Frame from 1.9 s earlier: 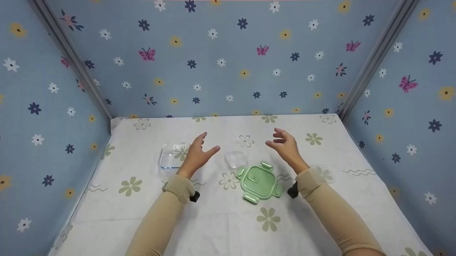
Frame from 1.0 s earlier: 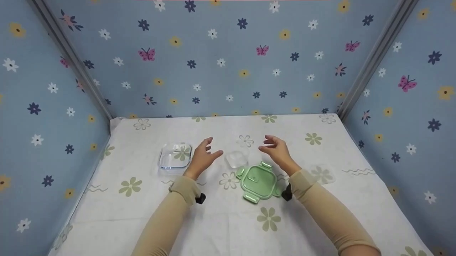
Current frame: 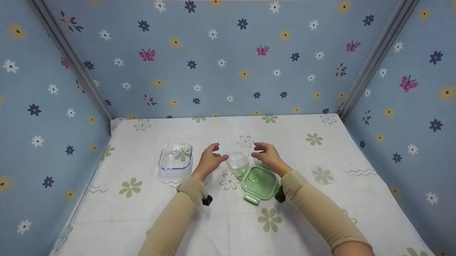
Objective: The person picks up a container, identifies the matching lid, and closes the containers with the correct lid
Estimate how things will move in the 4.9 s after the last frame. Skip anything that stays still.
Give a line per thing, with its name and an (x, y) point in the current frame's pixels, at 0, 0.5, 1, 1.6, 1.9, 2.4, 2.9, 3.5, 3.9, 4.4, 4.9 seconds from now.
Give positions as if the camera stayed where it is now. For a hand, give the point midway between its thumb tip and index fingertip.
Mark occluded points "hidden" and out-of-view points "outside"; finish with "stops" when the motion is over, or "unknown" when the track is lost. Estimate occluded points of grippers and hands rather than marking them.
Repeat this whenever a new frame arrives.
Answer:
small clear plastic container: (237, 157) (237, 157) (237, 157) (237, 156) (237, 156) (239, 158) (240, 161) (240, 164) (239, 168) (237, 176) (234, 187)
left hand: (219, 146) (222, 147) (222, 148) (224, 149) (223, 149) (225, 149) (226, 149) (226, 154) (225, 159) (223, 166) (219, 175)
right hand: (248, 145) (245, 147) (244, 147) (243, 148) (242, 148) (244, 150) (245, 151) (246, 156) (246, 161) (244, 168) (241, 178)

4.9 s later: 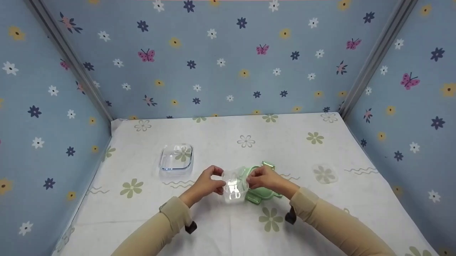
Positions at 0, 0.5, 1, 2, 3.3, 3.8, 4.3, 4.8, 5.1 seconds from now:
left hand: (219, 175) (218, 183) (219, 185) (224, 191) stops
right hand: (242, 178) (240, 187) (240, 189) (241, 188) (262, 161) (270, 157) (276, 157) (281, 156) (285, 155)

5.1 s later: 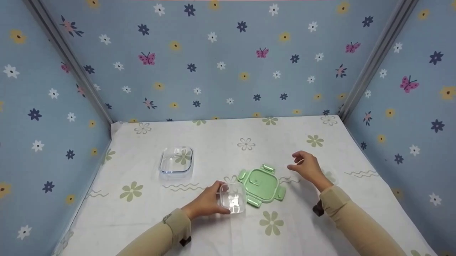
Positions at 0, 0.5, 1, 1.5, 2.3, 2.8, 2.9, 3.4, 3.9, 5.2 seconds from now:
translucent white plastic lid: (329, 176) (329, 176) (329, 176) (329, 176) (329, 176) (323, 175) (323, 174) (323, 175) (321, 177) (309, 171)
right hand: (285, 158) (290, 157) (298, 157) (304, 157) (315, 165) (317, 168) (317, 168) (318, 168) (317, 164) (306, 155)

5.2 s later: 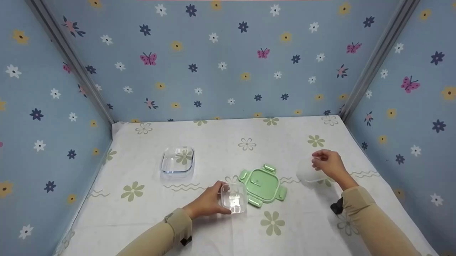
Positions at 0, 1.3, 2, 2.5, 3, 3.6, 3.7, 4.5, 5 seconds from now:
translucent white plastic lid: (311, 171) (290, 170) (278, 171) (270, 172) (263, 175) (254, 180) (253, 180) (247, 184) (243, 186)
left hand: (225, 196) (226, 197) (226, 196) (226, 196) (226, 197) (225, 197) (225, 196) (226, 188) (220, 172)
right hand: (307, 155) (290, 154) (277, 157) (270, 158) (263, 160) (255, 164) (254, 165) (248, 168) (244, 170)

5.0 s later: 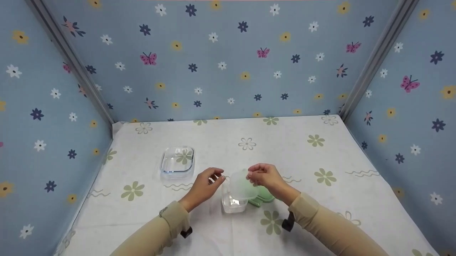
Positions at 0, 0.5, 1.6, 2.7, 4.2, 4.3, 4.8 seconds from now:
translucent white plastic lid: (243, 186) (237, 187) (235, 193) stops
left hand: (220, 171) (220, 171) (220, 179) (220, 180) (226, 192) stops
right hand: (244, 170) (237, 171) (235, 175) (235, 178) (233, 189) stops

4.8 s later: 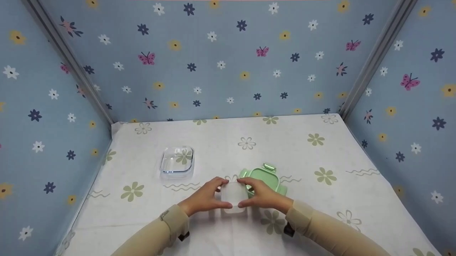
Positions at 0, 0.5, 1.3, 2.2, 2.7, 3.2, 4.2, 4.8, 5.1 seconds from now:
left hand: (226, 190) (226, 191) (223, 189) (222, 179) stops
right hand: (233, 189) (233, 189) (236, 187) (236, 180) (235, 176) (235, 178) stops

